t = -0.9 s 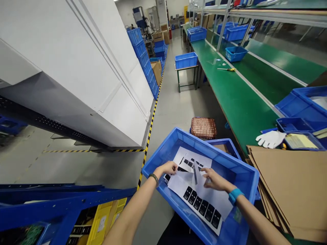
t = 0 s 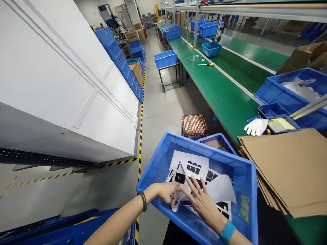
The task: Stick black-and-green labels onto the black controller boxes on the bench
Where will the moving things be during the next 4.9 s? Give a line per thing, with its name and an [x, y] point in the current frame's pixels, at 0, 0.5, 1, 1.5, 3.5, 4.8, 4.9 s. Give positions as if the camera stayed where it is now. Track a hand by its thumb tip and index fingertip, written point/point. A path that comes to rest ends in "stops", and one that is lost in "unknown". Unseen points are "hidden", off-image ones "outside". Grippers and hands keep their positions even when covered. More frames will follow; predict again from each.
stack of white sheets with black labels: [201, 192] [200, 195] [199, 198] [201, 196] [197, 198] stops
left hand: [172, 205]/[174, 208] [175, 172]/[177, 168] [180, 174]/[176, 176] [196, 187]/[195, 180] [194, 194]/[192, 191] [197, 206]/[194, 205] [197, 194]/[197, 188]
right hand: [194, 197]/[179, 187] [203, 195]/[196, 193] [206, 199]/[198, 193] [201, 215]/[195, 214] [207, 227]/[200, 226] [210, 216]/[201, 206] [211, 220]/[206, 222]

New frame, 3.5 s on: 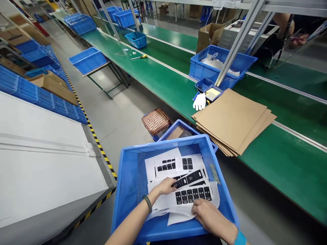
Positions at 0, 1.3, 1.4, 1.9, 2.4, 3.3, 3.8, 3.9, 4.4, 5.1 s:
left hand: [180, 190]/[178, 189] [185, 202]/[184, 201] [181, 189]/[180, 183] [177, 189]/[176, 185] [177, 197]/[178, 197] [171, 193]/[172, 186] [173, 190]/[172, 187] [175, 194]/[173, 192] [174, 189]/[172, 180] [172, 180]/[172, 174]
right hand: [199, 215]/[194, 218] [198, 201]/[189, 198] [200, 203]/[198, 208] [193, 208]/[191, 204] [197, 211]/[186, 190] [197, 203]/[194, 208] [197, 206]/[191, 205] [197, 205]/[187, 202] [194, 207]/[189, 209] [191, 202]/[190, 209]

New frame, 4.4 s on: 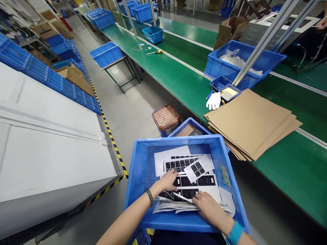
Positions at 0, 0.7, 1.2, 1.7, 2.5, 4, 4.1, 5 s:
stack of white sheets with black labels: [188, 195] [189, 195] [190, 196] [189, 194] [189, 195] [191, 202] [190, 202] [190, 207]
white sheet with one large black label: hidden hidden hidden hidden [180, 173] [176, 161] stops
left hand: [180, 185]/[179, 176] [180, 176]/[179, 170] [180, 178]/[179, 175] [173, 156]/[171, 151] [174, 170]/[173, 163] [184, 178]/[182, 170] [185, 181]/[184, 175] [186, 203]/[184, 204]
right hand: [200, 205]/[195, 206] [198, 200]/[196, 206] [200, 201]/[190, 196] [197, 193]/[192, 195] [196, 196]/[192, 198] [204, 212]/[199, 216] [205, 212]/[199, 216] [201, 205]/[190, 196]

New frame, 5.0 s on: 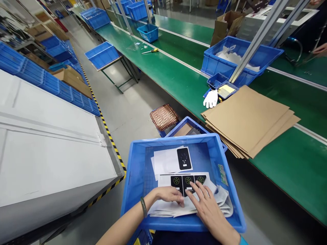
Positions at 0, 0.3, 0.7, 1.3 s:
stack of white sheets with black labels: [188, 206] [189, 205] [189, 205] [185, 188]
sheet of three black-and-green labels: [186, 185] [187, 185] [190, 195] [155, 157]
left hand: [184, 202]/[182, 203] [181, 183]/[180, 174] [182, 196]/[180, 194] [143, 159]/[148, 152]
right hand: [199, 203]/[188, 195] [199, 206]/[196, 212] [198, 206]/[197, 212] [190, 180]/[188, 178]

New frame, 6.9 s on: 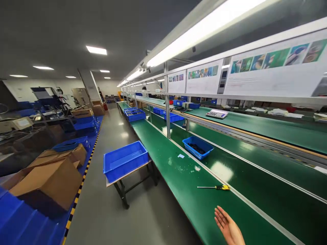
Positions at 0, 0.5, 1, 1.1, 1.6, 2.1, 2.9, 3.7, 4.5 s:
small pale blue backing paper: [181, 156] [181, 156] [181, 156] [181, 156] [185, 158] [189, 160] hidden hidden hidden
small clear film scrap: [197, 168] [197, 168] [195, 169] [196, 169] [191, 172] [192, 167] [194, 163] [190, 159] [189, 157]
right hand: [224, 211]/[218, 209] [195, 163]/[197, 164] [194, 167]/[194, 168] [195, 167]/[194, 168] [190, 169]/[192, 171] [192, 164]/[191, 166] [193, 161]/[193, 162] [190, 158]/[191, 160] [188, 157]/[189, 159]

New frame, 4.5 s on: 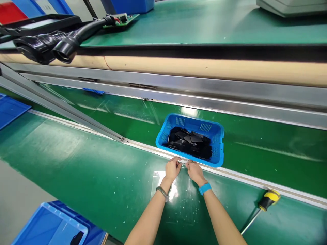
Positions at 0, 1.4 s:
left hand: [183, 162]/[181, 160] [161, 178]/[161, 174]
right hand: [184, 164]/[187, 164] [218, 186]/[215, 184]

